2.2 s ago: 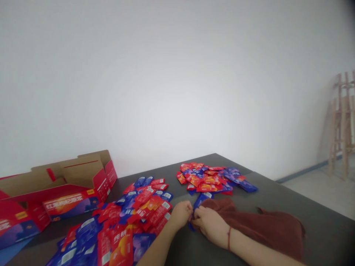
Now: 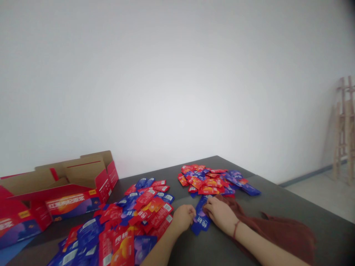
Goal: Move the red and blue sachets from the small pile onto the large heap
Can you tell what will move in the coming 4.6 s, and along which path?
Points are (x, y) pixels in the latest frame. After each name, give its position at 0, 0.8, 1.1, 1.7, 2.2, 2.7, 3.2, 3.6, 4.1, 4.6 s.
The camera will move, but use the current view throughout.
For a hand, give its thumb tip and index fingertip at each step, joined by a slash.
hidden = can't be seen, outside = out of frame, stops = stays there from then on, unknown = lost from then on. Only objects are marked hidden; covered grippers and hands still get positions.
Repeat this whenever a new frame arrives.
blue sachet: (200, 209) (174, 198) (162, 199) (179, 200) stops
blue sachet: (204, 222) (204, 222) (204, 222) (205, 206) (200, 208) (197, 207) (196, 209) (201, 209) (206, 208) (213, 205)
left hand: (193, 215)/(196, 218) (165, 194)/(168, 198) (149, 196)/(151, 196) (201, 220)/(203, 210) (194, 220)/(194, 198) (192, 219)/(196, 199) (193, 219)/(197, 199) (194, 220)/(197, 198) (205, 217)/(201, 200) (201, 217)/(202, 207)
right hand: (208, 209)/(206, 214) (211, 207)/(207, 199) (209, 207)/(208, 206) (211, 204)/(208, 203) (205, 207)/(203, 210) (203, 217)/(199, 224) (207, 212)/(202, 219) (209, 209)/(204, 216) (214, 206)/(207, 210) (216, 199)/(210, 202)

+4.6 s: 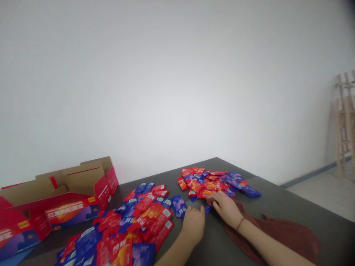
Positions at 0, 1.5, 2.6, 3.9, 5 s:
blue sachet: (206, 210) (202, 222) (202, 222) (199, 213) (199, 216)
left hand: (201, 222)/(202, 211) (185, 217)/(190, 217) (187, 217)/(192, 216) (190, 217)/(198, 210) (189, 218)/(197, 211)
right hand: (215, 202)/(209, 205) (209, 216)/(207, 222) (210, 225)/(202, 229) (206, 208)/(202, 211) (208, 213)/(203, 216)

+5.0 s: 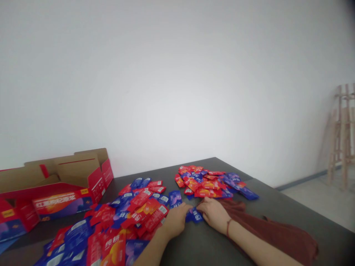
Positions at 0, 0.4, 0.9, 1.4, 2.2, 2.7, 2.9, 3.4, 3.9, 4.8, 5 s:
blue sachet: (176, 199) (176, 199) (176, 199) (176, 199) (176, 199) (176, 199) (176, 199) (176, 199) (176, 199) (169, 195) (163, 194)
blue sachet: (195, 215) (197, 214) (195, 215) (190, 214) (190, 214) (194, 215) (193, 215) (197, 216) (190, 217) (176, 207) (174, 205)
red sachet: hidden hidden hidden hidden (203, 193) (203, 193) (203, 193) (203, 193) (203, 193) (199, 196) (199, 200)
left hand: (185, 216)/(193, 210) (184, 214)/(190, 204) (184, 213)/(190, 205) (184, 214)/(190, 206) (185, 213)/(192, 210) (186, 213)/(193, 211) (186, 213)/(192, 212) (184, 214)/(193, 212) (174, 213)/(178, 210) (180, 206)/(178, 196) (176, 204)/(174, 195)
right hand: (205, 212)/(199, 215) (208, 209)/(204, 213) (210, 216)/(202, 219) (203, 222)/(195, 225) (203, 218)/(195, 220) (205, 211)/(200, 214) (201, 212)/(197, 215) (207, 212)/(202, 214) (212, 207)/(209, 211) (212, 204)/(207, 198) (212, 205)/(208, 207)

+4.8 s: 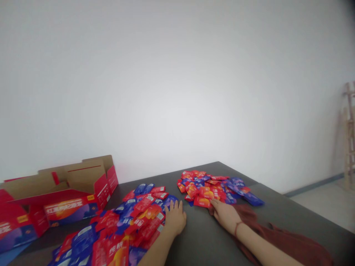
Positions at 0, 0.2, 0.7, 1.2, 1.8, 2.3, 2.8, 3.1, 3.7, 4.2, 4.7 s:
brown cloth: (280, 240) (280, 241) (278, 241) (278, 241) (277, 242) (276, 242) (277, 240) (272, 242) (274, 243) (276, 243) (268, 240)
blue sachet: (179, 213) (177, 211) (170, 215) stops
red sachet: (202, 202) (202, 206) (204, 210) (208, 224) (214, 230) (198, 218) (205, 224) (201, 225) (193, 225) (198, 223) (194, 222)
left hand: (183, 212)/(181, 202) (179, 211)/(177, 201) (205, 221)/(200, 207) (211, 242)/(204, 228) (213, 245)/(207, 219) (191, 217)/(190, 213) (193, 222)/(192, 230) (195, 220)/(193, 231) (193, 223)/(190, 230) (195, 222)/(191, 230) (191, 224)/(190, 226)
right hand: (216, 210)/(210, 204) (216, 211)/(212, 213) (216, 206)/(212, 209) (219, 206)/(215, 208) (216, 203)/(211, 205) (207, 225)/(202, 230) (211, 217)/(207, 221) (196, 233)/(193, 225) (199, 228)/(198, 226) (206, 231)/(205, 234) (199, 235)/(199, 239)

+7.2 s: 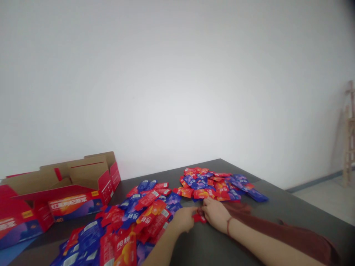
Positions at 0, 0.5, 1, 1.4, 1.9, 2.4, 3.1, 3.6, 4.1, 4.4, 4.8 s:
brown cloth: (280, 236) (285, 237) (286, 239) (282, 238) (290, 239) (287, 237) (288, 237) (286, 235) (286, 235) (290, 234) (289, 236)
red sachet: (200, 217) (208, 220) (210, 220) (205, 224) (210, 221) (207, 221) (214, 220) (210, 224) (205, 224) (211, 224) (212, 220)
left hand: (194, 221)/(199, 212) (193, 221)/(198, 211) (199, 222)/(200, 215) (200, 221)/(201, 216) (200, 222)/(202, 217) (200, 220)/(203, 216) (199, 221)/(202, 216) (200, 220)/(202, 216) (199, 221)/(202, 217) (200, 220)/(202, 217) (214, 231)/(210, 217)
right hand: (204, 211)/(204, 215) (215, 211)/(214, 214) (216, 208)/(216, 212) (208, 219)/(207, 221) (218, 222)/(220, 225) (217, 222)/(217, 230) (220, 213)/(218, 211) (217, 226)/(211, 227) (213, 228)/(209, 234) (227, 226)/(221, 232) (212, 209)/(208, 215)

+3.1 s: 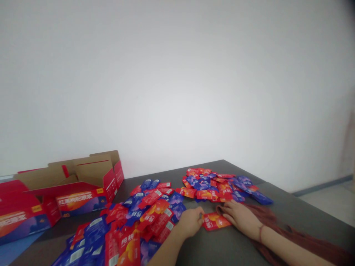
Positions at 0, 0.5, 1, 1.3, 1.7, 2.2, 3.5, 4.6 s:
red sachet: (216, 221) (212, 225) (207, 225) (213, 224) (214, 221) (208, 212) (215, 228) (220, 216)
left hand: (201, 221)/(204, 216) (202, 220)/(204, 216) (201, 221)/(204, 217) (202, 220)/(205, 217) (216, 231)/(212, 218) (202, 214)/(203, 213) (216, 237)/(210, 204) (216, 228)/(216, 207)
right hand: (223, 214)/(220, 212) (219, 227)/(213, 227) (215, 229)/(211, 234) (229, 227)/(223, 233) (215, 210)/(211, 215) (213, 201)/(210, 197) (216, 219)/(212, 224) (227, 207)/(222, 210)

